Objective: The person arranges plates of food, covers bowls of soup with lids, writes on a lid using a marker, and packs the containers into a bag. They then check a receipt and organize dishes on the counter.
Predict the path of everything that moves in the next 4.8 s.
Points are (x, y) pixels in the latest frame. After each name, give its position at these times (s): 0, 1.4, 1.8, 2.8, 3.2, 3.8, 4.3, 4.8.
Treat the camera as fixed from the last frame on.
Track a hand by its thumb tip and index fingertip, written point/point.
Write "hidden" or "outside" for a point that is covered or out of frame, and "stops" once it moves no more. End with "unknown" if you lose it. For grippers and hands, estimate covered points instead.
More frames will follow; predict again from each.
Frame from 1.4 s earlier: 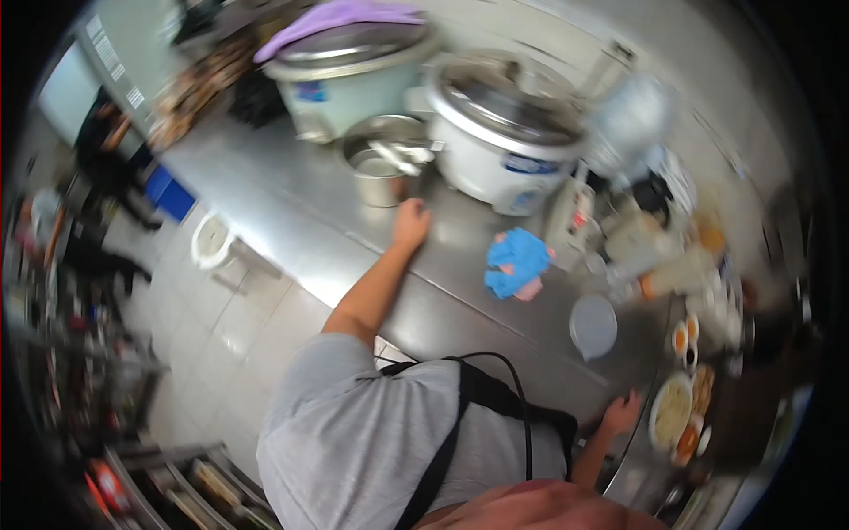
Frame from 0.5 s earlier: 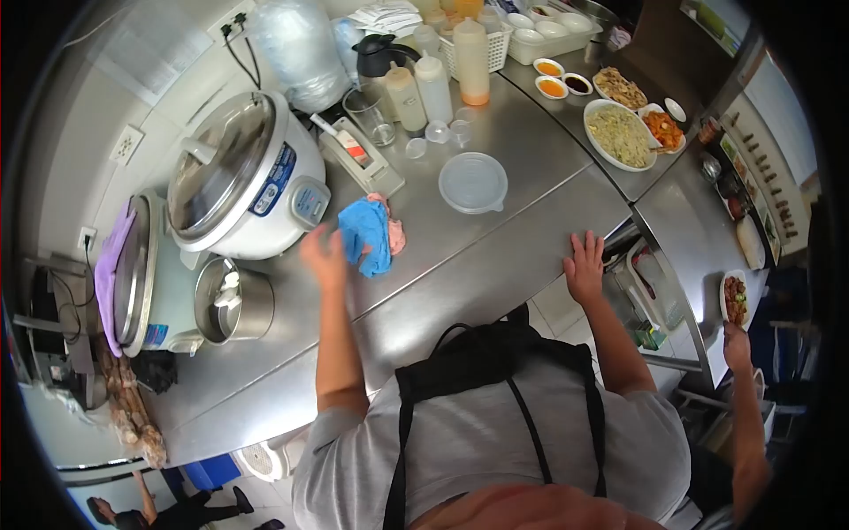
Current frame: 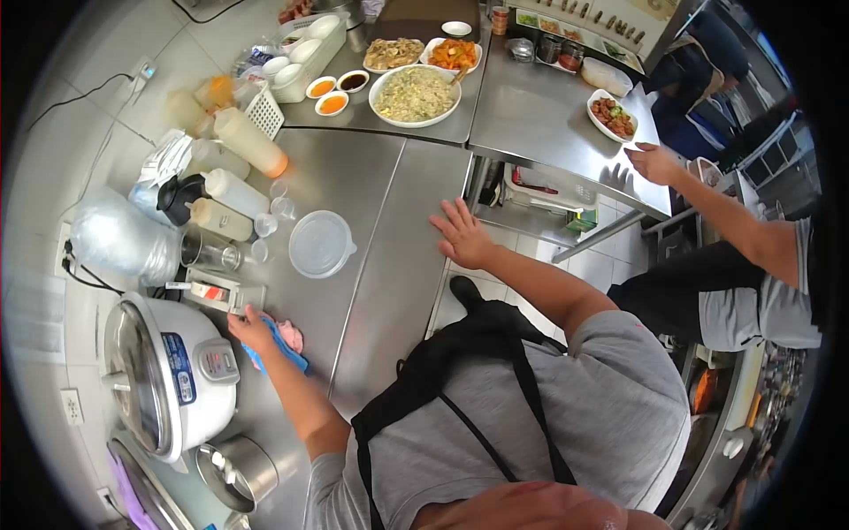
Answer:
white square plate of fried meat with green vegetables: (612, 117) (608, 102) (549, 81) (493, 91) stops
left hand: (248, 306)/(236, 307) (377, 171)/(366, 164) stops
right hand: (442, 246)/(434, 218) (611, 125)/(602, 128) (561, 113)/(554, 114) (511, 108)/(507, 116) (506, 109)/(504, 122) stops

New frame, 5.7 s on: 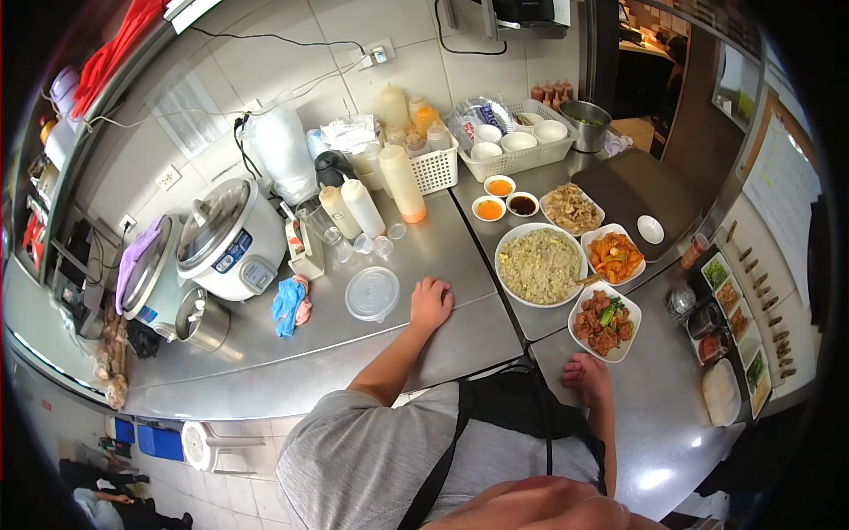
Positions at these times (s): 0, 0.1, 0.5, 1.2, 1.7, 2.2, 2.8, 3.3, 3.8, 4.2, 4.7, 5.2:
right hand: (582, 356)/(576, 359) (582, 355)/(576, 359) (581, 356)/(575, 359) (582, 356)/(576, 359) (583, 355)/(575, 359) (579, 364)/(574, 365) (552, 504)/(548, 507) (520, 517)/(523, 511) (513, 513)/(510, 509) (530, 515)/(530, 519) (538, 510)/(537, 509) (541, 507)/(540, 506)

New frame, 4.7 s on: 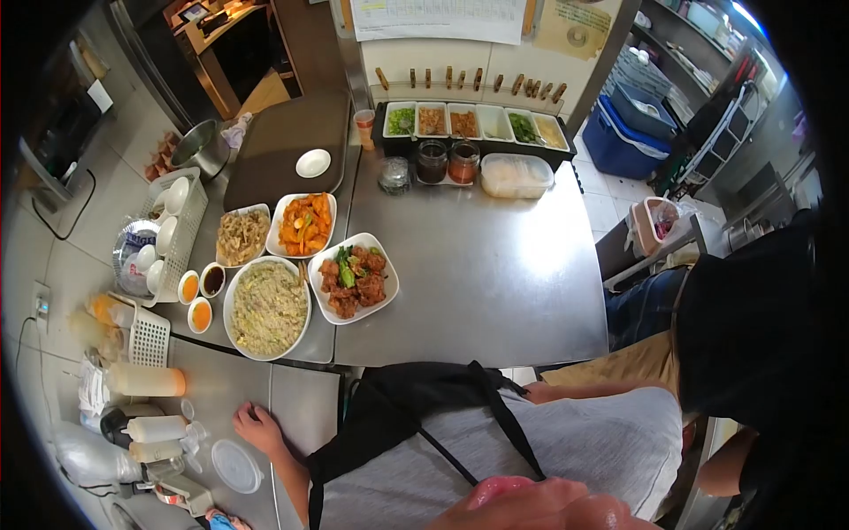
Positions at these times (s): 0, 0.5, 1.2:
right hand: (518, 403)/(518, 400) (518, 397)/(516, 395) (501, 394)/(500, 392)

